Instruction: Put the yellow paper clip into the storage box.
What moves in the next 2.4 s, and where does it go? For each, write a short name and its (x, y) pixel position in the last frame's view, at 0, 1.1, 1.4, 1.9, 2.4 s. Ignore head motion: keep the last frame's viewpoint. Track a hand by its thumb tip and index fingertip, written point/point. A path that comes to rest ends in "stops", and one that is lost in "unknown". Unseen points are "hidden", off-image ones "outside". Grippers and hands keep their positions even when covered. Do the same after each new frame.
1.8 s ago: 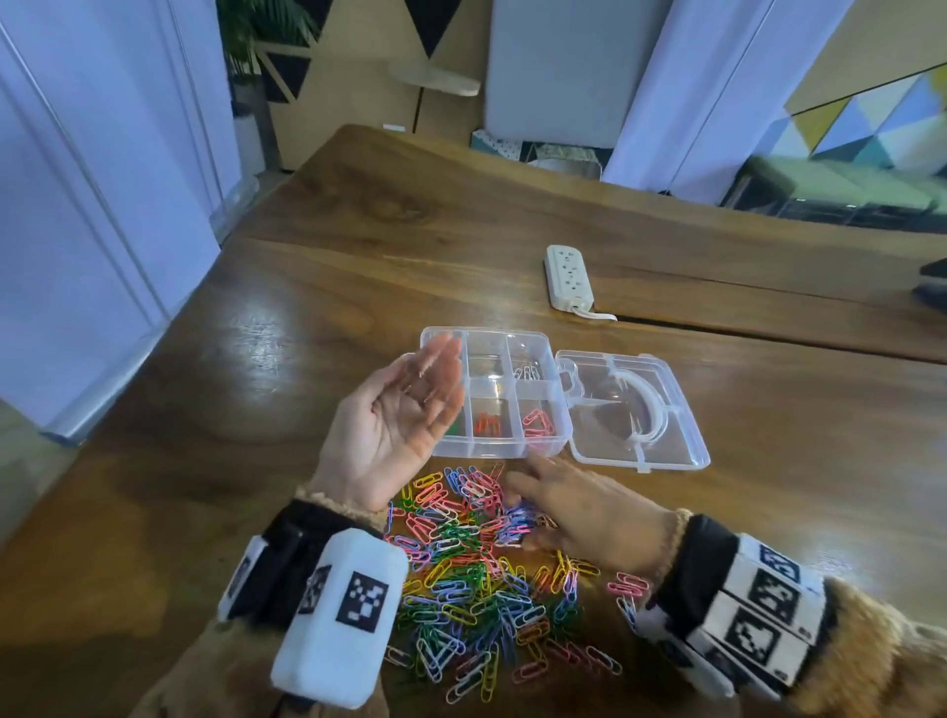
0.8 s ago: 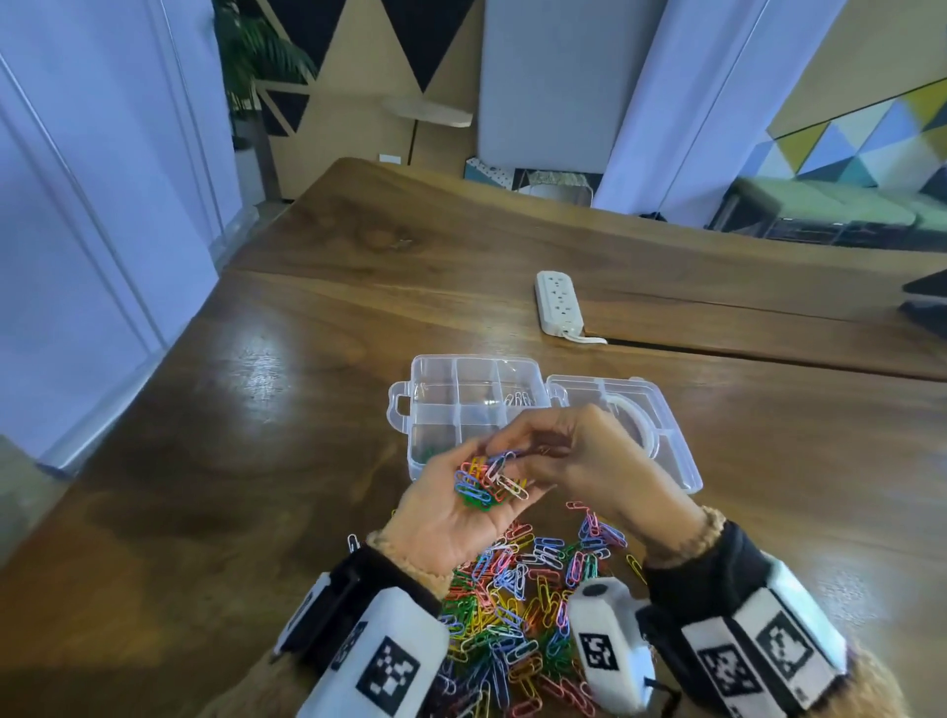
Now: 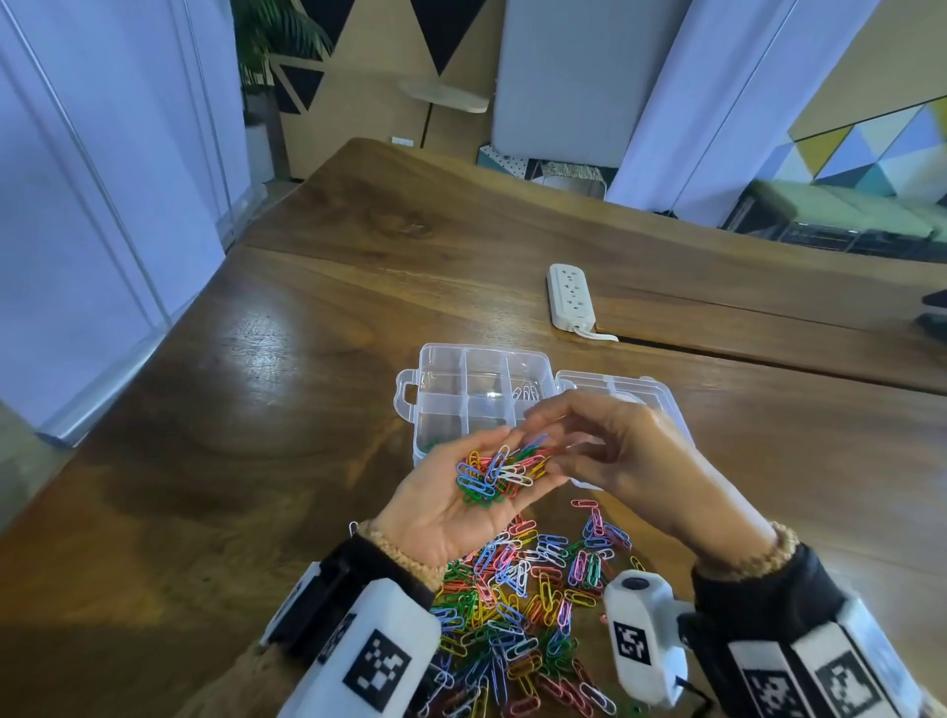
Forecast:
handful of colored paper clips: (500, 471) (487, 485) (498, 477) (491, 481) (489, 481)
left hand: (518, 436)/(558, 434) (507, 427)/(520, 438) (501, 415)/(559, 442) (505, 412)/(540, 447) (506, 414)/(524, 449)
right hand: (547, 467)/(523, 429) (474, 452)/(471, 448) (509, 418)/(512, 414) (516, 467)/(513, 467) (519, 465)/(517, 459)

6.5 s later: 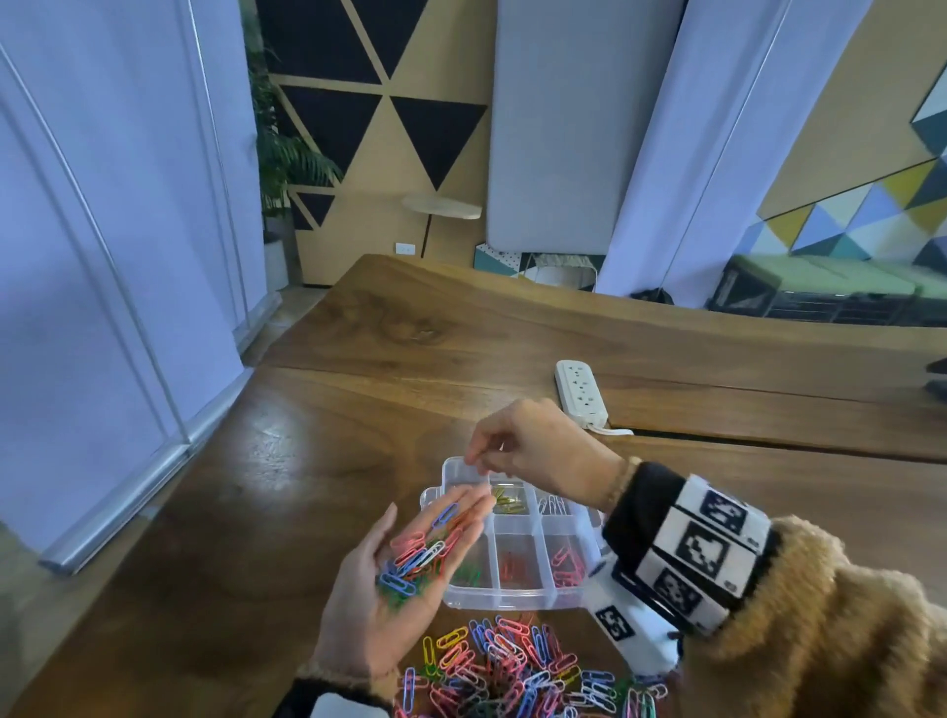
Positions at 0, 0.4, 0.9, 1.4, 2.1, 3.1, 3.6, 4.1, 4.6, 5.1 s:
handful of colored paper clips: (414, 561) (442, 578) (429, 589) (444, 580) (440, 591) hidden hidden (401, 557) (409, 582) (403, 565)
small bunch of blue paper clips: (397, 583) (423, 596) (424, 586) (429, 538) (422, 559) (457, 508) (467, 495) hidden hidden hidden
left hand: (410, 492)/(479, 496) (441, 508)/(487, 504) (433, 512)/(444, 522) (455, 528)/(467, 510) (467, 546)/(438, 529) unknown
right hand: (486, 456)/(470, 462) (478, 516)/(469, 511) (423, 589)/(412, 573) (431, 545)/(428, 532) (422, 559)/(420, 551) unknown

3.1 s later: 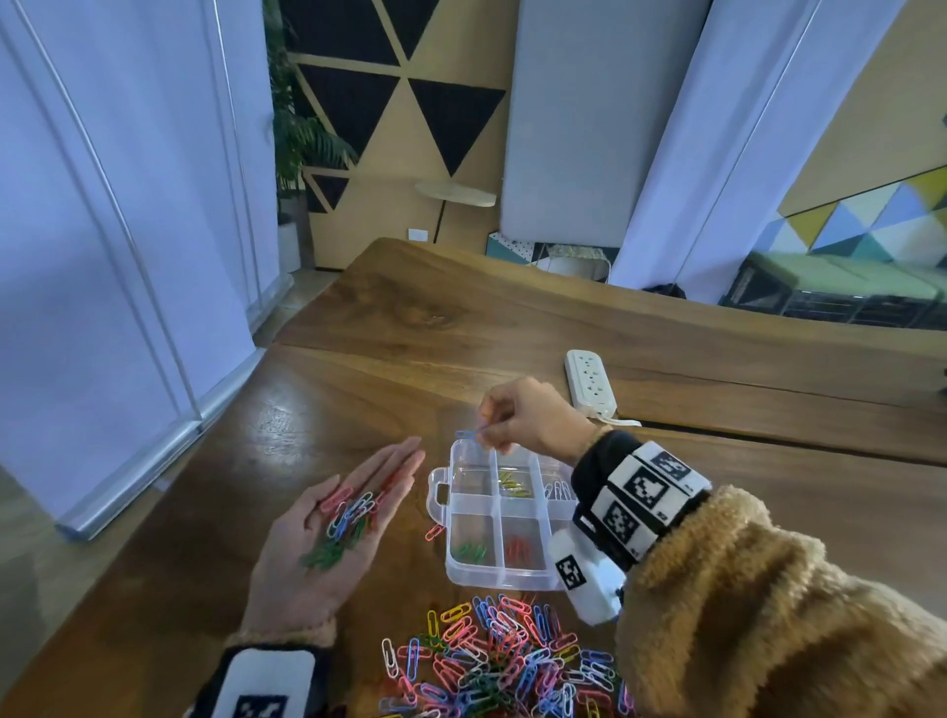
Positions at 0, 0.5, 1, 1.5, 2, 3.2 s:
handful of colored paper clips: hidden hidden (409, 530) (418, 554) (411, 538) (421, 554)
pink paper clip: hidden hidden hidden hidden (398, 515) (415, 524)

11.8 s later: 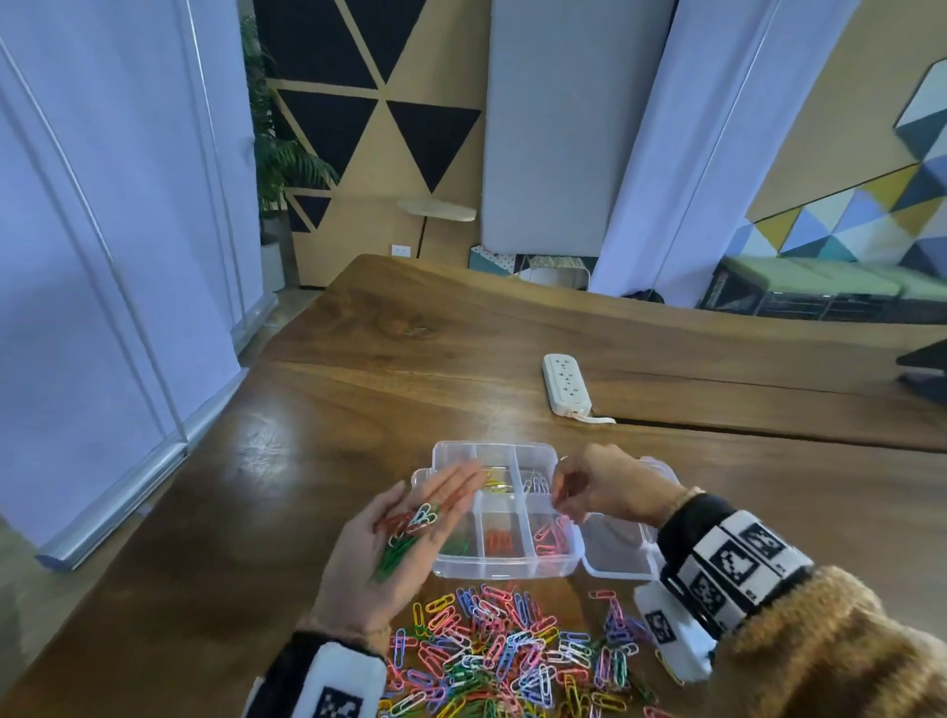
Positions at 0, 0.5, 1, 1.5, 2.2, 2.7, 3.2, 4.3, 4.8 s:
handful of colored paper clips: (405, 536) (437, 532) (456, 544) (455, 552) (451, 563) (458, 557) (360, 529) (441, 561) (441, 558)
pink paper clip: (564, 500) (548, 540) stops
small bunch of orange paper clips: (397, 521) (429, 518) (449, 529) (447, 530) (451, 532) (466, 492) (525, 476) hidden hidden
small bunch of white paper clips: (422, 517) (451, 513) (475, 526) (472, 537) (470, 537) (468, 536) (367, 508) (449, 535) (449, 531)
left hand: (422, 489)/(459, 495) (445, 480)/(494, 479) (475, 481)/(515, 499) (458, 479)/(496, 497) (452, 478)/(490, 509) (454, 477)/(521, 505) (336, 471)/(408, 466) (416, 474)/(490, 500) (423, 465)/(501, 516)
right hand: (562, 509)/(555, 505) (538, 482)/(527, 483) (505, 531)/(494, 520) (460, 513)/(449, 518) (458, 541)/(454, 529) (464, 515)/(466, 499) (531, 487)/(528, 479) (456, 522)/(435, 515) (462, 524)/(459, 521)

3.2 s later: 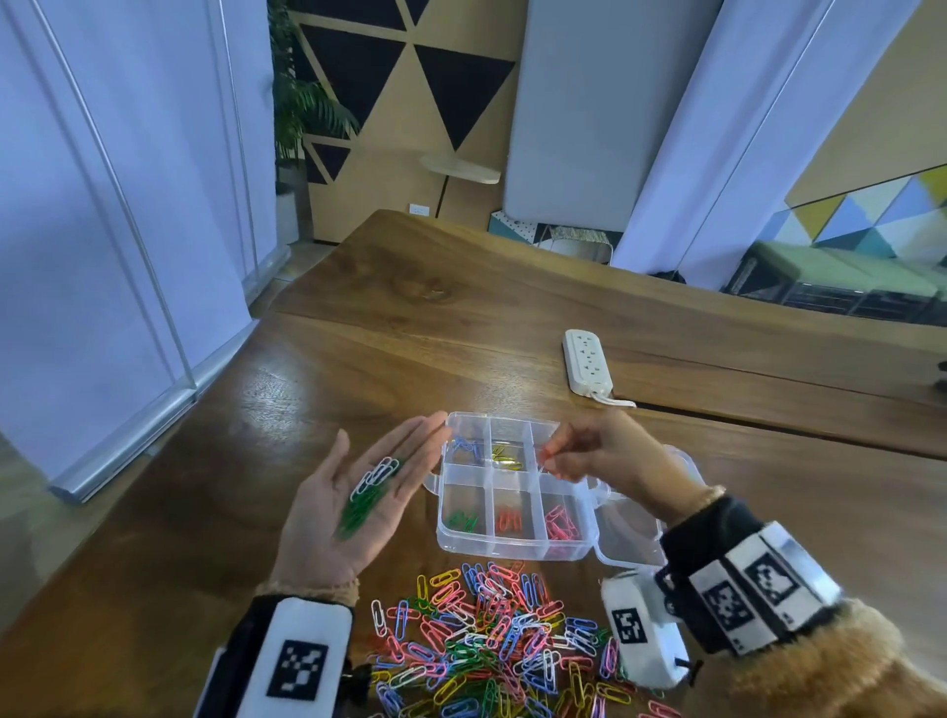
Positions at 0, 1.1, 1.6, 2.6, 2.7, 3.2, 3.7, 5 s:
handful of colored paper clips: (367, 496) (451, 537) (451, 535) (449, 538) (448, 536) (422, 517) (404, 508) hidden
small bunch of orange paper clips: (545, 456) hidden hidden hidden hidden (511, 521) stops
small bunch of white paper clips: (376, 475) (460, 511) (462, 508) (481, 498) (483, 492) (567, 419) (550, 455) (550, 455)
left hand: (346, 435)/(420, 435) (430, 445)/(507, 478) (438, 436)/(517, 497) (448, 443)/(520, 494) (452, 443)/(520, 494) (414, 444)/(479, 454) (364, 440)/(447, 439) (444, 405)/(440, 428)
right hand: (549, 468)/(547, 459) (470, 500)/(448, 490) (476, 502)/(473, 499) (482, 508)/(488, 498) (481, 502)/(488, 497) (585, 429)/(583, 429) (574, 419)/(561, 426) (605, 461)/(580, 455)

